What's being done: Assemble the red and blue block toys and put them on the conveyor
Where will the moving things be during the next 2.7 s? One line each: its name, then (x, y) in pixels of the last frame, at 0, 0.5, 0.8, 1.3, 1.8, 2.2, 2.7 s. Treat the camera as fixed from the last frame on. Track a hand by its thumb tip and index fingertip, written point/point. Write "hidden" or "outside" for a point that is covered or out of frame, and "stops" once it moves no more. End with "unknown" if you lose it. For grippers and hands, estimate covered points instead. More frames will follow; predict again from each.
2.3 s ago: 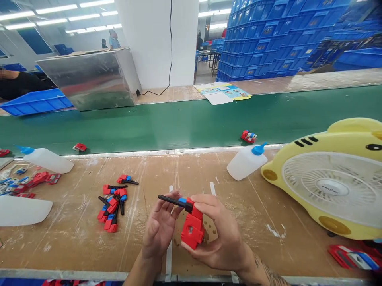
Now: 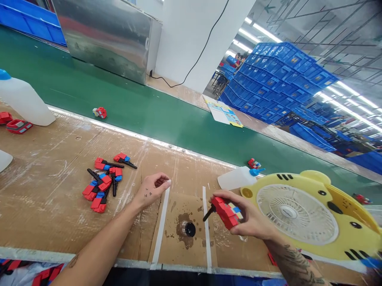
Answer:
red and blue block toy with black barrel: (226, 212) (260, 228) (263, 229) (239, 188) (197, 144) (188, 141) (187, 145)
left hand: (170, 182)/(170, 182) (170, 182)/(169, 183) (169, 182)/(168, 183) (180, 223)/(186, 209) (165, 254)/(176, 220) (138, 200)/(161, 190) (127, 193)/(161, 188)
right hand: (230, 230)/(215, 195) (312, 258)/(247, 206) (325, 267)/(250, 210) (265, 203)/(230, 175) (195, 150)/(197, 142) (190, 145)/(189, 138) (191, 149)/(188, 144)

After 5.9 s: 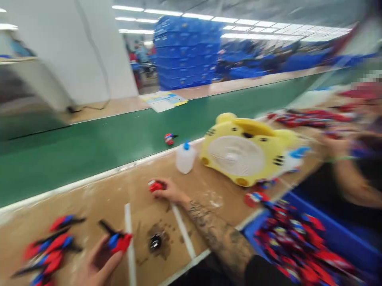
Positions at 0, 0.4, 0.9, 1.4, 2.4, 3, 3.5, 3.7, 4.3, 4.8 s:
red, white and blue toy body: (156, 186) (153, 186) (157, 184) (157, 183) (148, 192) (148, 193) (149, 197) (151, 202) (150, 199) (147, 194)
red and blue toy arm with black barrel: (118, 241) (146, 250) (152, 253) (152, 252) (139, 202) (133, 202) (132, 206) (137, 209) (147, 210) (139, 199)
left hand: (120, 251)/(114, 238) (135, 267)/(151, 256) (144, 267)/(159, 259) (143, 266)/(159, 259) (142, 211)/(140, 198) (138, 210)/(135, 197) (137, 216)/(136, 201) (139, 218)/(144, 204) (140, 218)/(152, 206) (138, 215)/(142, 197)
right hand: (151, 196)/(149, 184) (151, 195)/(149, 184) (152, 193)/(149, 183) (152, 193)/(149, 182) (148, 203)/(143, 186) (147, 205)/(144, 188) (157, 196)/(149, 208) (157, 197)/(150, 214) (152, 199)/(149, 211) (146, 201)/(144, 194)

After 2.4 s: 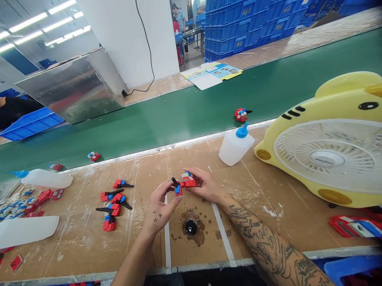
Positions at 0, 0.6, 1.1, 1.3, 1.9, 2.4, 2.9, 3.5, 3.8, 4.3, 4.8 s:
red, white and blue toy body: (189, 180) (188, 180) (193, 187) (194, 192) (192, 188) (189, 182) (190, 176) (141, 169) (137, 171) (181, 179) (174, 142)
red and blue toy arm with black barrel: (178, 188) (173, 186) (174, 191) (179, 196) (187, 198) (179, 184) (184, 175) (155, 168) (152, 171) (174, 179) (170, 141)
left hand: (180, 195)/(178, 181) (176, 193)/(173, 179) (175, 199)/(175, 185) (177, 202)/(183, 191) (177, 201)/(191, 194) (176, 197)/(180, 182) (187, 183)/(184, 165) (129, 174)/(140, 157) (122, 175)/(138, 161) (177, 187)/(174, 172) (172, 146)/(171, 135)
right hand: (186, 188)/(182, 170) (185, 189)/(183, 172) (197, 186)/(187, 194) (197, 186)/(187, 200) (191, 186)/(186, 196) (184, 186)/(182, 178) (183, 179)/(184, 174) (194, 170)/(188, 171) stops

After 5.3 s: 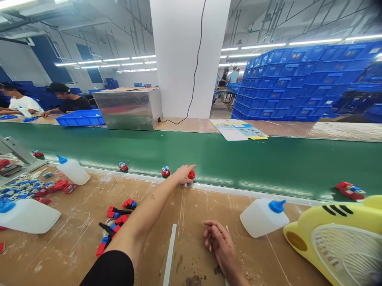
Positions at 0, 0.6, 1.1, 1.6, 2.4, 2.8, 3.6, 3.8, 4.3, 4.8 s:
red, white and blue toy body: (191, 176) (276, 192) stops
red and blue toy arm with black barrel: (190, 173) (269, 187) stops
red, white and blue toy body: (166, 172) (166, 172) (170, 183) (204, 269) (218, 265) (221, 261) (221, 260) (221, 260) (221, 259) (216, 262)
red and blue toy arm with black barrel: hidden (106, 239) (94, 255) (83, 284) (164, 282) outside outside outside outside (203, 265)
left hand: (192, 182)/(195, 166) (111, 239)/(118, 219) (99, 259)/(103, 240) outside/(87, 274) (161, 269)/(165, 265) outside/(173, 275) outside/(161, 282) outside outside (185, 269)/(190, 243)
right hand: (213, 225)/(205, 223) (177, 188)/(174, 179) (176, 185)/(178, 178) (205, 270)/(207, 245) (216, 264)/(209, 235) (216, 263)/(211, 239) (217, 263)/(212, 240) (217, 263)/(212, 240) (217, 263)/(213, 237) (212, 278)/(209, 247)

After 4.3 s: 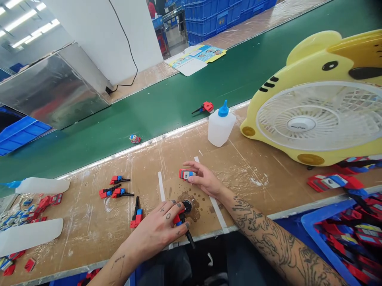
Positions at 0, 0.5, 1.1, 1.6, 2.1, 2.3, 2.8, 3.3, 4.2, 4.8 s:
red, white and blue toy body: (187, 175) (182, 179) (177, 176) (134, 142) (133, 141) (135, 140) (166, 122) stops
red and blue toy arm with black barrel: (180, 220) (161, 187) (167, 169) (127, 137) (132, 131) (133, 131) (161, 119) stops
red, white and blue toy body: (135, 139) (135, 139) (135, 139) (135, 139) (145, 128) (149, 135) (165, 175) (176, 173) (184, 162) (181, 167)
red and blue toy arm with black barrel: (137, 216) (137, 216) (137, 216) (137, 216) (137, 216) (137, 216) (136, 216) (133, 212) (180, 217) (168, 207)
left hand: (179, 224)/(191, 224) (166, 196)/(165, 179) (179, 184)/(172, 167) (147, 146)/(139, 138) (143, 136)/(140, 135) (144, 135)/(139, 131) (139, 216)/(138, 207) (135, 215)/(138, 200) (173, 223)/(190, 221) (167, 211)/(174, 201)
right hand: (188, 179)/(184, 165) (186, 189)/(183, 173) (178, 186)/(176, 171) (165, 156)/(164, 144) (150, 134)/(152, 130) (156, 138)/(159, 134) (187, 170)/(177, 161) (191, 170)/(181, 161) (188, 166)/(183, 155) (186, 170)/(180, 159)

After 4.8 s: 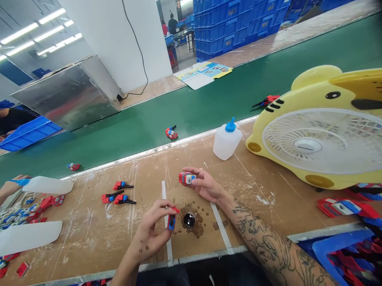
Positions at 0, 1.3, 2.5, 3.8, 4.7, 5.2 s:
red, white and blue toy body: (187, 179) (166, 145) (194, 127) stops
red and blue toy arm with black barrel: (172, 219) (162, 139) (192, 123) stops
red and blue toy arm with black barrel: (121, 185) (121, 185) (122, 188) (109, 183) (182, 228) (170, 180)
red, white and blue toy body: (74, 167) (74, 167) (74, 167) (132, 182) (199, 169) (187, 182)
left hand: (170, 223)/(178, 213) (169, 147)/(163, 141) (119, 193)/(122, 186) (108, 188)/(112, 178) (174, 232)/(190, 232) (173, 186)/(170, 173)
right hand: (191, 182)/(185, 170) (182, 185)/(184, 166) unknown

